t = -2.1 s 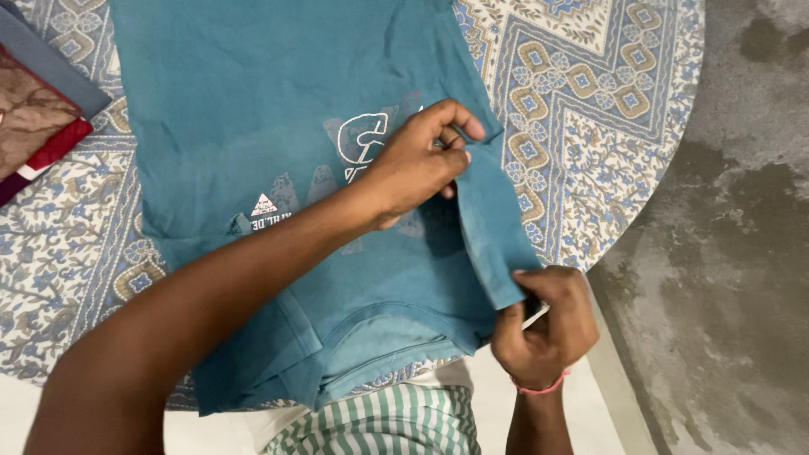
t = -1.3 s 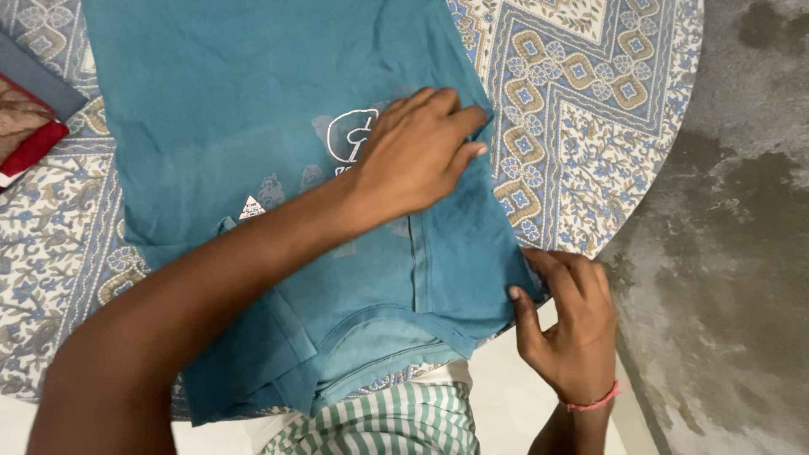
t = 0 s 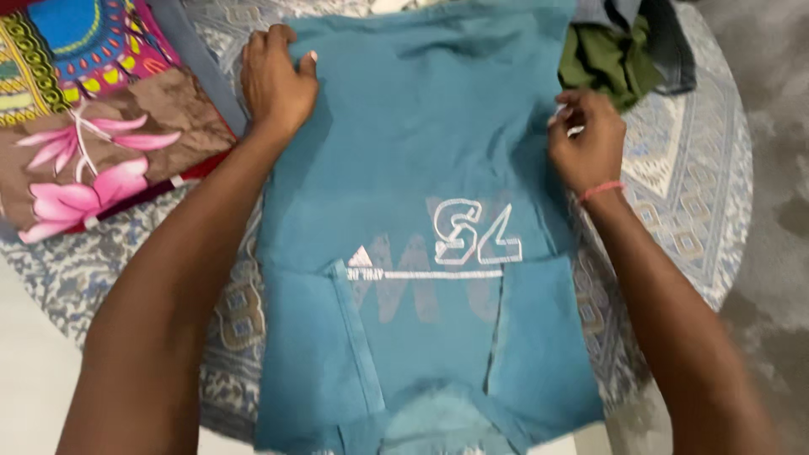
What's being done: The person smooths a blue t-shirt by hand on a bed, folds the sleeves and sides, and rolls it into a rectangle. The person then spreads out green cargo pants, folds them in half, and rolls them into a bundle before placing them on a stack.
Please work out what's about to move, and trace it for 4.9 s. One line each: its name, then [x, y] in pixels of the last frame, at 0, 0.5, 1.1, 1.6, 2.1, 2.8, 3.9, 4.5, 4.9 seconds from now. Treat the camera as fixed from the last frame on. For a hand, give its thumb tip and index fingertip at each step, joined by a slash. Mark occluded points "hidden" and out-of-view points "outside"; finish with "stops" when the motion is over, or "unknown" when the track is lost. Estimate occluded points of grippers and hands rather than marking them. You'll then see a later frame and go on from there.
blue t-shirt: [423, 209] [423, 217] [421, 212] [416, 217] [408, 203] [410, 214] [418, 244] [413, 290] [412, 319]
left hand: [311, 57]/[291, 34] [285, 4]/outside outside [262, 1]/outside [318, 326]/[327, 286] [298, 100]/[290, 85] [245, 152]/[256, 135] [183, 389]/[200, 363] outside
right hand: [559, 112]/[560, 99] [547, 15]/[566, 7] [570, 13]/[582, 2] [560, 45]/[580, 17] [549, 330]/[549, 309] [565, 111]/[570, 101] [602, 163]/[610, 154] [624, 344]/[627, 343] [622, 405]/[635, 408]

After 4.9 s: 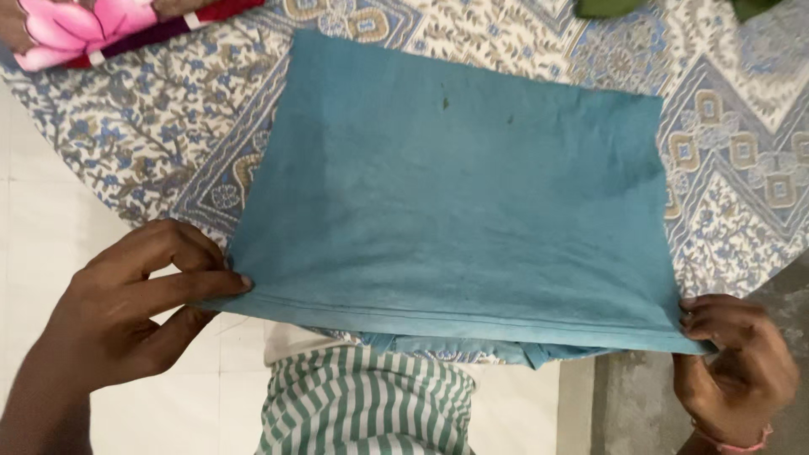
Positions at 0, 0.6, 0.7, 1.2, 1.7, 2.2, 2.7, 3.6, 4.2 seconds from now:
blue t-shirt: [461, 209] [461, 212] [462, 209] [459, 206] [464, 213] [486, 99] [484, 121] [470, 176] [462, 166]
left hand: [223, 306]/[242, 286] [235, 353]/[251, 325] [247, 356]/[255, 321] [314, 88]/[294, 50] [314, 16]/[318, 18] outside outside [308, 230]/[283, 209] [456, 204]/[443, 120]
right hand: [678, 325]/[691, 330] [652, 346]/[657, 349] [657, 351]/[654, 347] [648, 154]/[649, 129] [647, 108]/[655, 103] outside [740, 107]/[757, 107] [674, 267]/[655, 243] [476, 177]/[498, 109]

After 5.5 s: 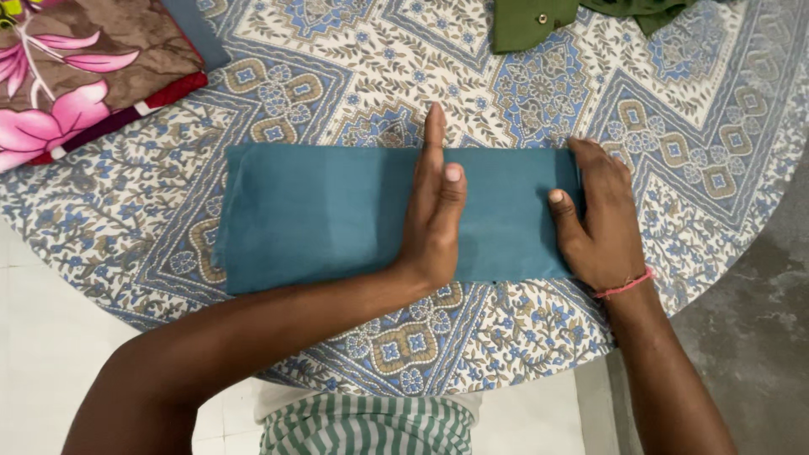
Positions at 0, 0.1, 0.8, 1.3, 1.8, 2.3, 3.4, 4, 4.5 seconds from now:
blue t-shirt: [398, 215] [398, 213] [399, 214] [401, 215] [397, 205] [328, 229] [307, 223] [268, 238] [302, 228]
left hand: [457, 171]/[441, 104] [451, 171]/[437, 108] [456, 171]/[458, 117] [460, 168]/[466, 120] [522, 233]/[497, 111] [392, 242]/[333, 151] [297, 252]/[227, 146] [221, 250]/[178, 185] [244, 216]/[170, 156]
right hand: [550, 191]/[573, 141] [559, 189]/[579, 143] [576, 169]/[579, 138] [580, 156]/[580, 166] [585, 147]/[582, 103] [415, 212]/[394, 153] [362, 329]/[339, 230] [333, 306]/[319, 226] [378, 206]/[394, 146]

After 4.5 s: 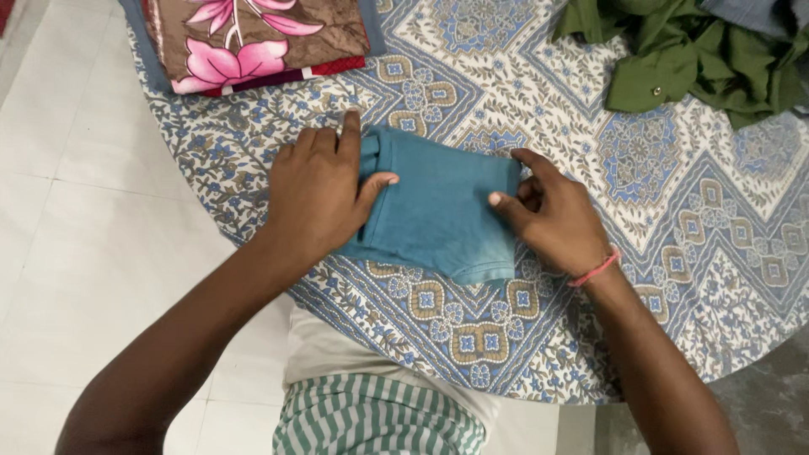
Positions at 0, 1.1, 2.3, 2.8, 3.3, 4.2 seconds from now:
blue t-shirt: [430, 205] [435, 192] [440, 194] [373, 149] outside outside
left hand: [393, 180]/[350, 114] [382, 155]/[366, 137] [400, 173]/[402, 111] [314, 125]/[277, 33] unknown
right hand: [497, 203]/[520, 157] [521, 193]/[549, 129] [498, 194]/[511, 146] [443, 140]/[460, 65] outside outside

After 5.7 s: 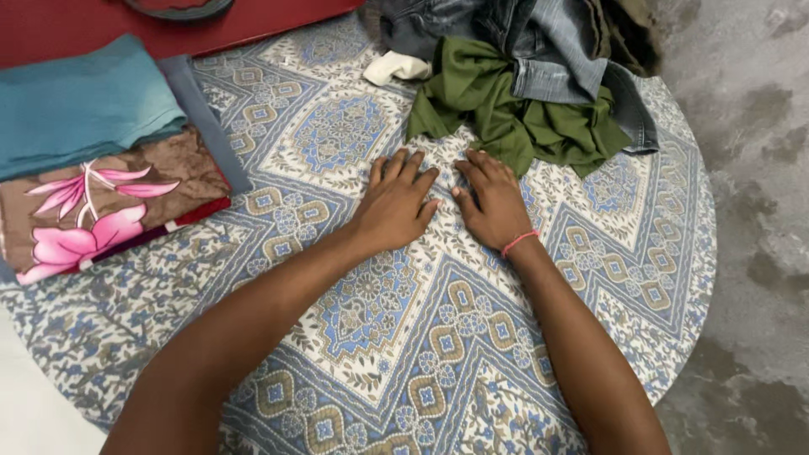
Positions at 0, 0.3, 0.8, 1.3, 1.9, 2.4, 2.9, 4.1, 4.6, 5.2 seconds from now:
olive green cargo pants: [626, 28] [626, 28] [626, 28] [606, 2] outside hidden hidden [486, 233] [481, 241] [503, 240]
left hand: [435, 204]/[433, 170] [435, 203]/[432, 169] [436, 204]/[435, 169] [433, 198]/[431, 165] [431, 198]/[432, 164] [434, 192]/[434, 159] [433, 196]/[435, 161] [413, 191]/[432, 172] [384, 212]/[391, 180] [363, 267]/[369, 182]
right hand: [456, 193]/[458, 165] [455, 191]/[457, 162] [458, 190]/[461, 159] [581, 42]/[603, 8] [635, 34]/[640, 4] unknown

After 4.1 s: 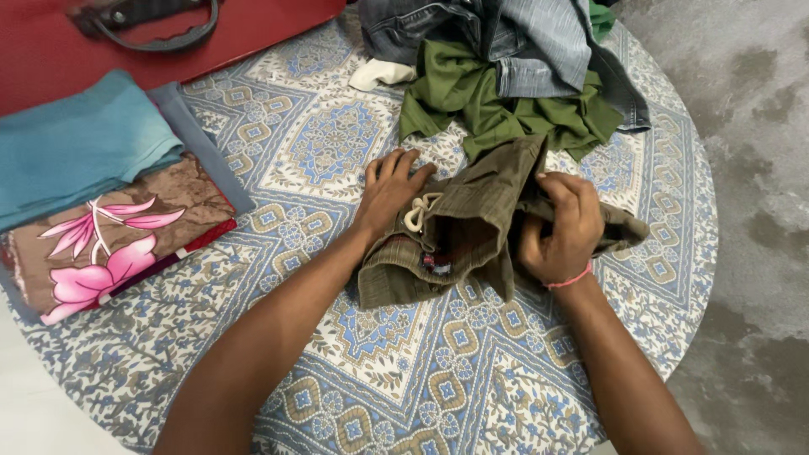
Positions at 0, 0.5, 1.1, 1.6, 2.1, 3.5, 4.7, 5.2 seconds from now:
olive green cargo pants: [493, 221] [490, 232] [513, 228] [484, 221] [470, 224] [445, 205] [403, 348] [384, 327]
left hand: [414, 188]/[432, 168] [387, 213]/[391, 180] [373, 270]/[369, 184] [309, 169]/[288, 126] [387, 277]/[387, 220] [163, 169]/[143, 137] [278, 398]/[323, 355] [467, 235]/[466, 211]
right hand: [538, 211]/[543, 177] [541, 206]/[543, 166] [581, 207]/[577, 169] [584, 242]/[614, 151] [580, 201]/[592, 157] [705, 231]/[702, 207] [600, 297]/[597, 269] [703, 211]/[703, 149]

